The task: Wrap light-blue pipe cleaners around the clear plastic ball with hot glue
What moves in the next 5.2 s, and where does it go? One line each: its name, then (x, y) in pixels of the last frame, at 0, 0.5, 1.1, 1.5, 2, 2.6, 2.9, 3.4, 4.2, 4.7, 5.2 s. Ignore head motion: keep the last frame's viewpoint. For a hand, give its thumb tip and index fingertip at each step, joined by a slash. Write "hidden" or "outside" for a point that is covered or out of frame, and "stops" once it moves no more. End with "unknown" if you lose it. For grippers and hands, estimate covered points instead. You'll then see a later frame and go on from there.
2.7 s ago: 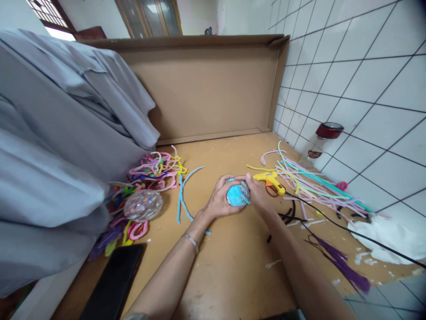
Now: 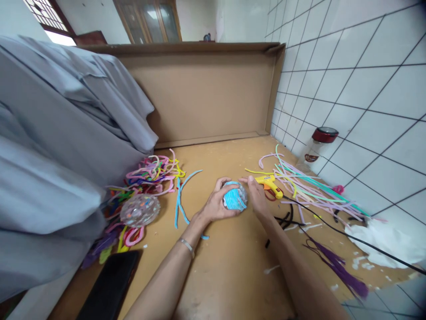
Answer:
right hand: (249, 175)/(237, 182) (247, 177)/(239, 184) (245, 178)/(237, 184) (244, 179)/(236, 185) (245, 178)/(235, 184) (243, 181)/(234, 182) (245, 179)/(234, 184) (244, 179)/(236, 184) (235, 189)/(231, 187) (237, 186)/(236, 190) (237, 189)/(230, 188)

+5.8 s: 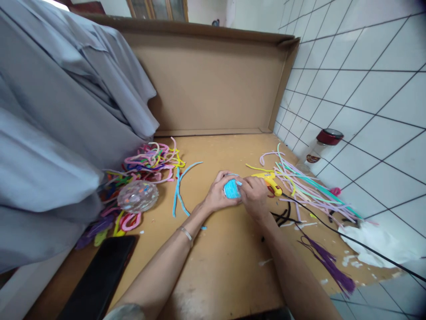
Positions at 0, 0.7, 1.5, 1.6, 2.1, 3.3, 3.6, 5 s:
yellow hot glue gun: (269, 180) (264, 177) (266, 171) (266, 169) (256, 167) stops
left hand: (238, 200)/(238, 178) (233, 190)/(226, 172) (234, 190)/(226, 172) (234, 190)/(226, 172) (235, 190)/(228, 171) (236, 192)/(231, 173) stops
right hand: (239, 183)/(235, 180) (259, 181)/(271, 180) (267, 176)/(274, 173) (267, 175)/(275, 171) (257, 176)/(261, 171) (256, 177)/(259, 172) (256, 177)/(259, 173) (259, 177)/(260, 173)

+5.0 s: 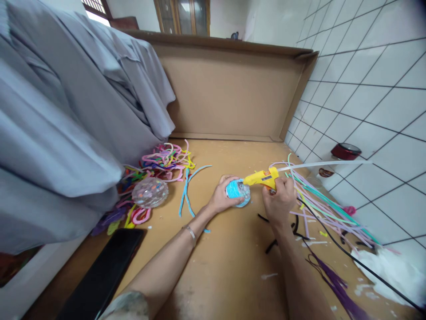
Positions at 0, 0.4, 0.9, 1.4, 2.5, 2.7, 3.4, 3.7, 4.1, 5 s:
yellow hot glue gun: (264, 178) (263, 178) (263, 178) (274, 177) (277, 190) stops
right hand: (268, 187)/(269, 183) (268, 187)/(268, 183) (267, 187)/(268, 183) (273, 183)/(281, 180) (249, 190)/(248, 177) (250, 189)/(243, 184) (250, 188)/(243, 187) (249, 188)/(243, 189) stops

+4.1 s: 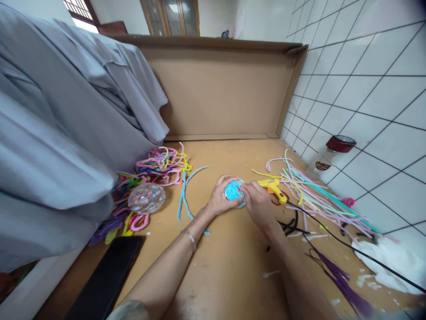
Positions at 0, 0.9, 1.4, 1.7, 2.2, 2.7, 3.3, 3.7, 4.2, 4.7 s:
left hand: (241, 200)/(239, 180) (243, 199)/(240, 178) (242, 199)/(239, 181) (243, 198)/(240, 184) (243, 198)/(241, 184) (245, 208)/(241, 184) (243, 207)/(241, 188) (245, 209)/(244, 192) stops
right hand: (244, 188)/(240, 192) (245, 187)/(241, 190) (244, 188)/(240, 191) (243, 189)/(239, 192) (242, 189)/(239, 191) (242, 189)/(239, 192) (256, 181)/(247, 179) (251, 181)/(241, 185) stops

